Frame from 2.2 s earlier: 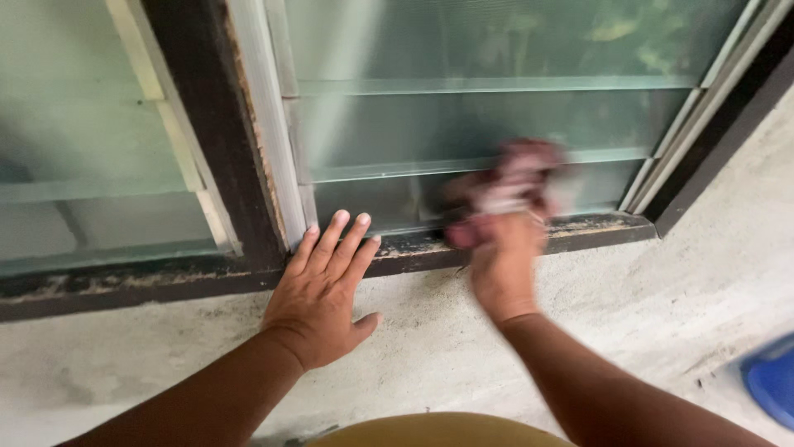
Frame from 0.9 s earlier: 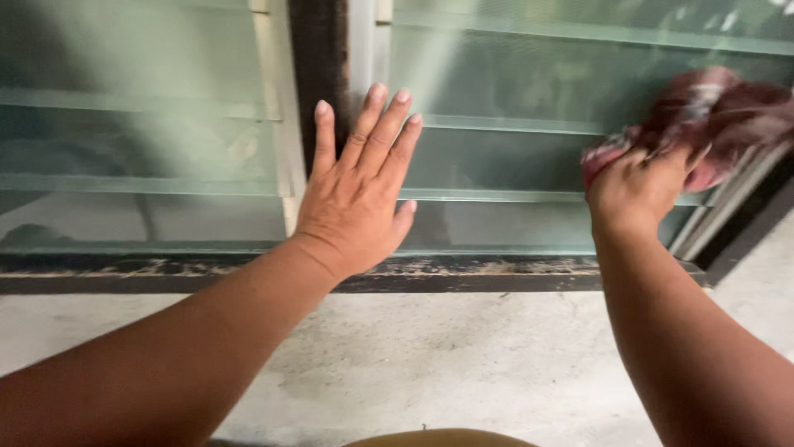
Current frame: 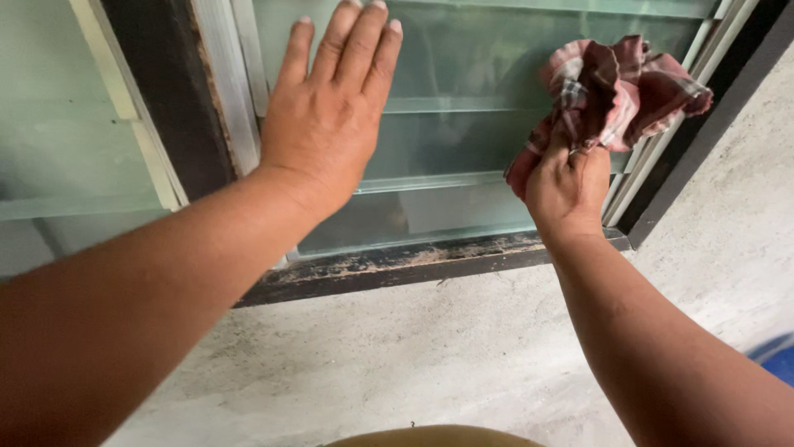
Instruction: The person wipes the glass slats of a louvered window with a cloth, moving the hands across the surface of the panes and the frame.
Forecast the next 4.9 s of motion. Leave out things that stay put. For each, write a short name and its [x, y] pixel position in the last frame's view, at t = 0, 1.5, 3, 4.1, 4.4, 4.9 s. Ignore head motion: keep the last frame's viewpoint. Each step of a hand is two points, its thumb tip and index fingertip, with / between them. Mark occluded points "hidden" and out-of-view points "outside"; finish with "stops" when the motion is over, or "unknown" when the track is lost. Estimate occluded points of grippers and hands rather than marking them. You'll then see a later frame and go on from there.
red plaid cloth: [614, 97] [454, 117] [492, 110] [506, 118] [377, 126] [422, 124]
frosted glass louver slats: [459, 143] [459, 143] [419, 145] [399, 154] [393, 161] [390, 163]
left hand: [358, 98]/[392, 22] [392, 212]/[405, 148] [309, 180]/[326, 110] [298, 179]/[322, 117] [297, 185]/[321, 124] [291, 185]/[318, 126]
right hand: [564, 119]/[546, 127] [460, 155]/[438, 124] [461, 155]/[448, 127] [470, 128]/[477, 120] [395, 157]/[398, 139] [419, 137]/[408, 114]

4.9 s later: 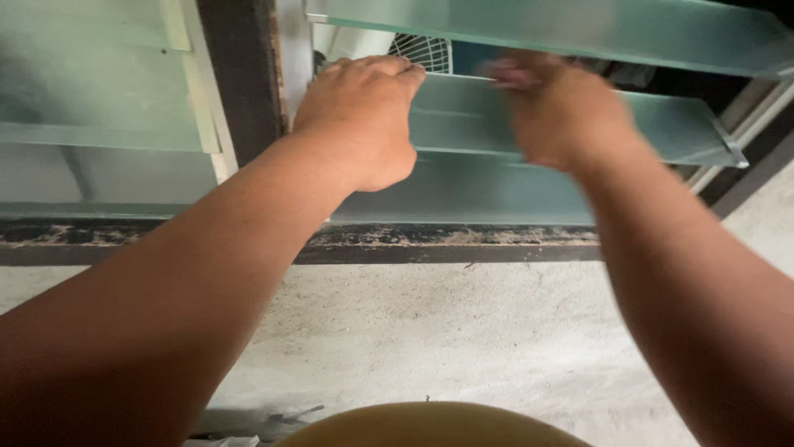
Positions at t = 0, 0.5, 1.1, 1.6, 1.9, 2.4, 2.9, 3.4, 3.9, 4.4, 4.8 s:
red plaid cloth: [527, 77] [677, 94] [648, 82] [466, 58] [640, 81] [744, 195] [709, 184] [671, 162] [541, 160] [508, 172] [583, 139]
frosted glass louver slats: [496, 118] [522, 106] [537, 100] [590, 107] [590, 107] [631, 104] [643, 105] [646, 102] [637, 98] [618, 98] [619, 109]
left hand: [379, 131]/[415, 65] [380, 123]/[424, 51] [396, 125]/[435, 40] [410, 172]/[425, 37] [459, 173]/[482, 71] [510, 126]/[514, 62] [521, 126]/[523, 61] [524, 124]/[527, 57] [518, 128]/[524, 54] [514, 124]/[514, 55] [508, 142]/[516, 63]
right hand: [523, 92]/[512, 62] [659, 95]/[664, 79] [634, 87]/[630, 72] [420, 117]/[424, 82] [633, 101]/[645, 106] [707, 195]/[701, 164] [672, 175]/[670, 165] [643, 186]/[648, 167] [551, 209]/[541, 188] [534, 203]/[520, 186] [538, 165]/[537, 140]

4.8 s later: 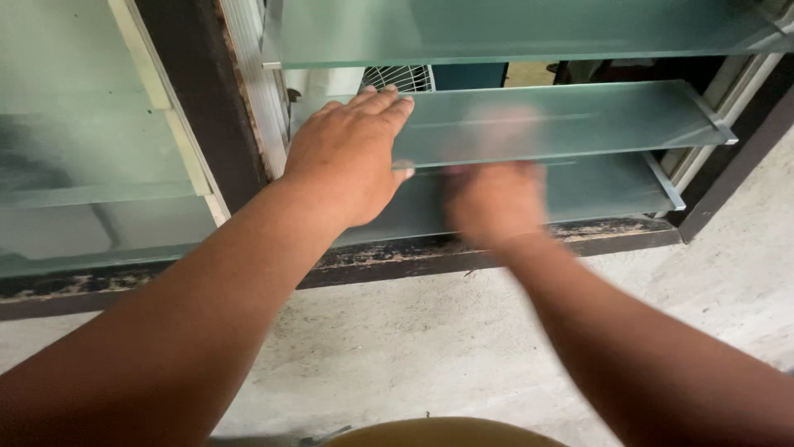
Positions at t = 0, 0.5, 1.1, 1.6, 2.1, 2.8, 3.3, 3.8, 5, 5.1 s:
red plaid cloth: [494, 155] [504, 173] [660, 245] [632, 209] [618, 206] [462, 283] [625, 217] [380, 240] [324, 200] [304, 207]
frosted glass louver slats: [502, 127] [500, 123] [495, 120] [505, 124] [499, 119] [481, 120] stops
left hand: [407, 170]/[403, 97] [407, 163]/[399, 93] [474, 241]/[481, 162] [468, 230]/[483, 161] [464, 227]/[481, 157] [469, 233]/[451, 170] [352, 253]/[349, 187] [323, 253]/[320, 203] [240, 199]/[289, 222] [233, 202]/[286, 221]
right hand: [453, 185]/[455, 161] [512, 213]/[496, 198] [704, 250]/[677, 206] [677, 209]/[647, 170] [700, 203]/[625, 160] [497, 239]/[466, 243] [573, 239]/[581, 225] [356, 276]/[357, 257] [296, 231]/[292, 180] [280, 223]/[278, 175]

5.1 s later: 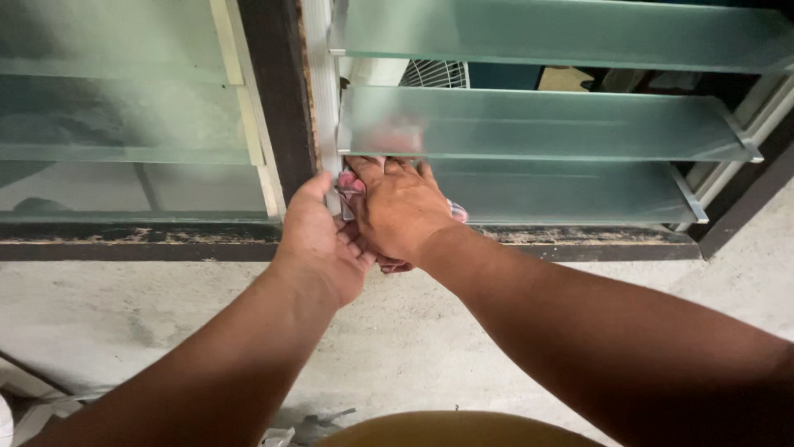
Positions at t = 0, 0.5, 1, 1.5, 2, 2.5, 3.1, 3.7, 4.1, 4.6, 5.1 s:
red plaid cloth: [378, 184] [570, 183] [413, 294] [247, 321] [151, 330] outside outside outside [61, 198] [54, 186] outside
frosted glass louver slats: [122, 122] [122, 122] [122, 122] outside outside outside stops
left hand: [323, 172]/[357, 197] [304, 169]/[343, 203] [151, 166]/[197, 179] [81, 126]/[129, 157] outside/[6, 140] outside outside outside outside outside outside
right hand: [358, 196]/[356, 152] [554, 193]/[554, 170] [429, 249]/[422, 264] [268, 252]/[262, 277] [148, 253]/[142, 265] outside/[1, 264] outside outside [29, 197]/[56, 179] outside/[18, 155] outside

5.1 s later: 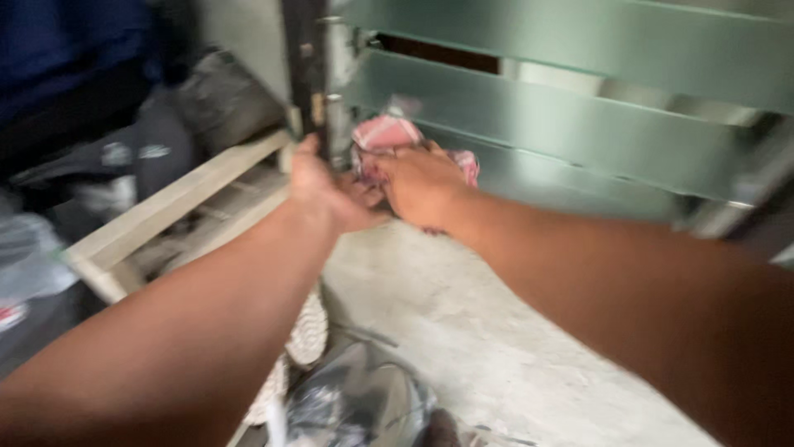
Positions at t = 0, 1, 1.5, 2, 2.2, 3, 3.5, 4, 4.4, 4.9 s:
red plaid cloth: [399, 147] [583, 256] [518, 201] [483, 192] [550, 243] [548, 115] [341, 66] [517, 117] [685, 178] [604, 48]
left hand: [311, 134]/[377, 162] [314, 128]/[347, 168] [336, 119]/[358, 175] [340, 113]/[360, 167] [288, 125]/[310, 163] [268, 73]/[305, 102] [253, 58]/[313, 78] [296, 80]/[312, 112] [356, 81]/[355, 93] [356, 23]/[362, 35]
right hand: [386, 189]/[364, 156] [635, 248]/[627, 219] [561, 191]/[542, 179] [523, 171]/[511, 172] [584, 213]/[569, 207] [497, 128]/[520, 128] [316, 115]/[325, 87] [502, 127]/[534, 114] [670, 177]/[658, 150] [547, 30]/[574, 30]

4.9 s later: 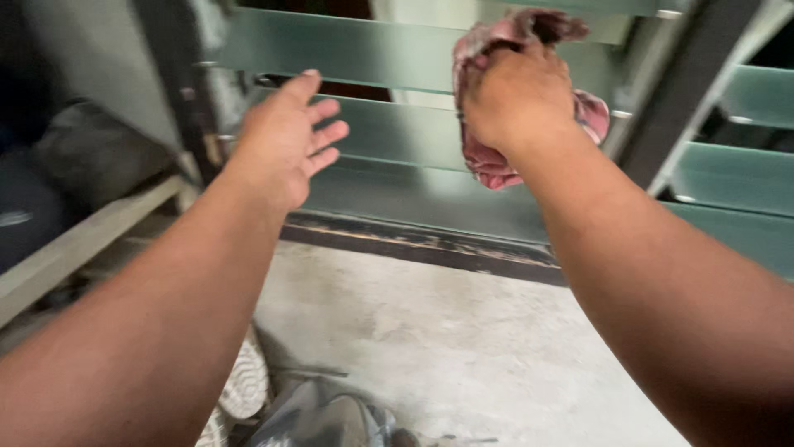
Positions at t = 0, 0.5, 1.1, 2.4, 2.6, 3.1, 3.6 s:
red plaid cloth: [521, 87] [336, 57] [500, 163] [346, 51] [322, 34] [592, 174] outside
frosted glass louver slats: [416, 137] [416, 137] [412, 152] [433, 103] stops
left hand: [312, 77]/[317, 84] [295, 89]/[308, 104] [364, 108]/[325, 62] [301, 217]/[267, 148] [304, 221]/[270, 159] [487, 241]/[473, 188] [713, 274]/[717, 222]
right hand: [473, 74]/[497, 73] [286, 68]/[295, 37] [506, 171]/[512, 131] unknown

